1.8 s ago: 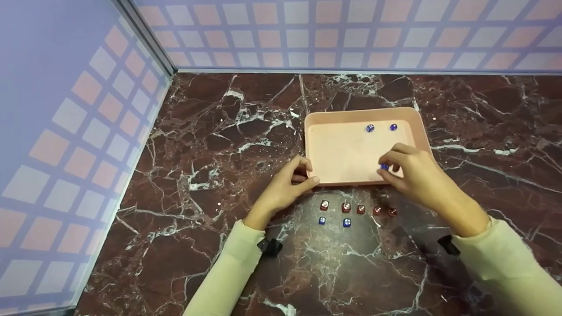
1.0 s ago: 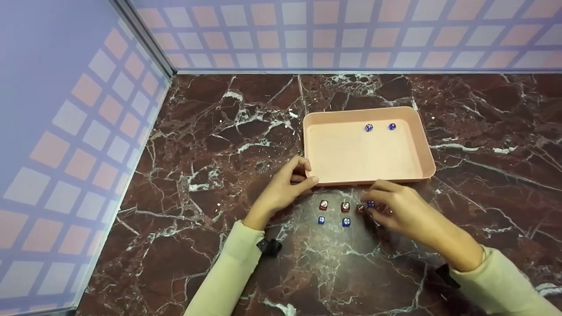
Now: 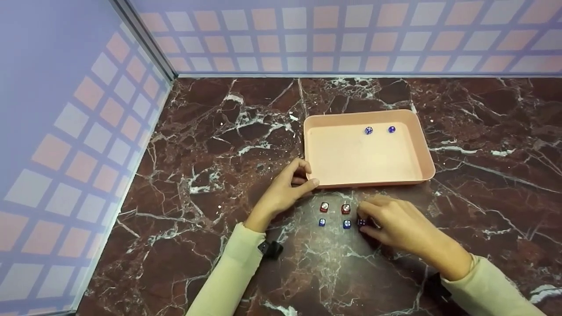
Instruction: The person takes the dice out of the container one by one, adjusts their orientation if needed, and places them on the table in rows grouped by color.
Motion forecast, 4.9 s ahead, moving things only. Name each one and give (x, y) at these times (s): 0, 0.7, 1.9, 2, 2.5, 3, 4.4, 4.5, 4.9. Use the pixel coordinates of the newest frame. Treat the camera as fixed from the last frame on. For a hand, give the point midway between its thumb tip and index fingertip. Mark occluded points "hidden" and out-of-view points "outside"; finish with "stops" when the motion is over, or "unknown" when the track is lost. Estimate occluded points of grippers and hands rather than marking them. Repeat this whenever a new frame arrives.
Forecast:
blue die: (368, 131) (368, 131) (371, 137) (372, 138) (373, 152) (376, 158) (381, 164) (379, 167) (380, 182)
right hand: (359, 221) (366, 165) (365, 134) (366, 136) (368, 146) (369, 151) (374, 163) (372, 165) (370, 180)

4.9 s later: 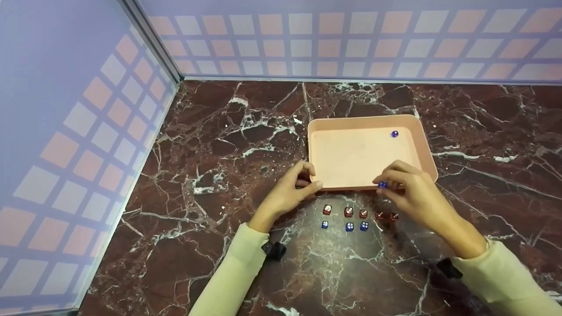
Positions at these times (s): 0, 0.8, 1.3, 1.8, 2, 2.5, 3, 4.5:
blue die: (383, 185) (385, 216) (383, 225) stops
right hand: (373, 183) (379, 206) (378, 218) (374, 219) (374, 220) (375, 221) (389, 193) (393, 136)

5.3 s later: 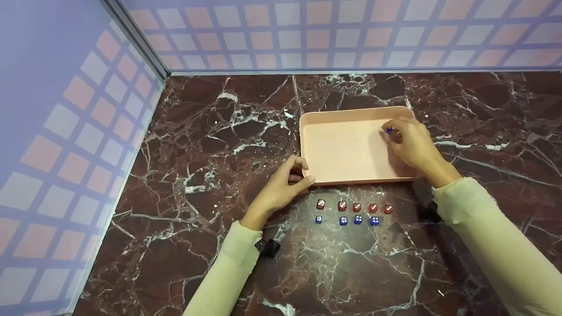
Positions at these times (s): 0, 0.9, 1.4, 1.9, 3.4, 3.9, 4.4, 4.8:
blue die: (389, 131) (388, 136) (380, 143) (385, 158) (392, 220) stops
right hand: (380, 129) (383, 134) (377, 141) (379, 155) (383, 215) stops

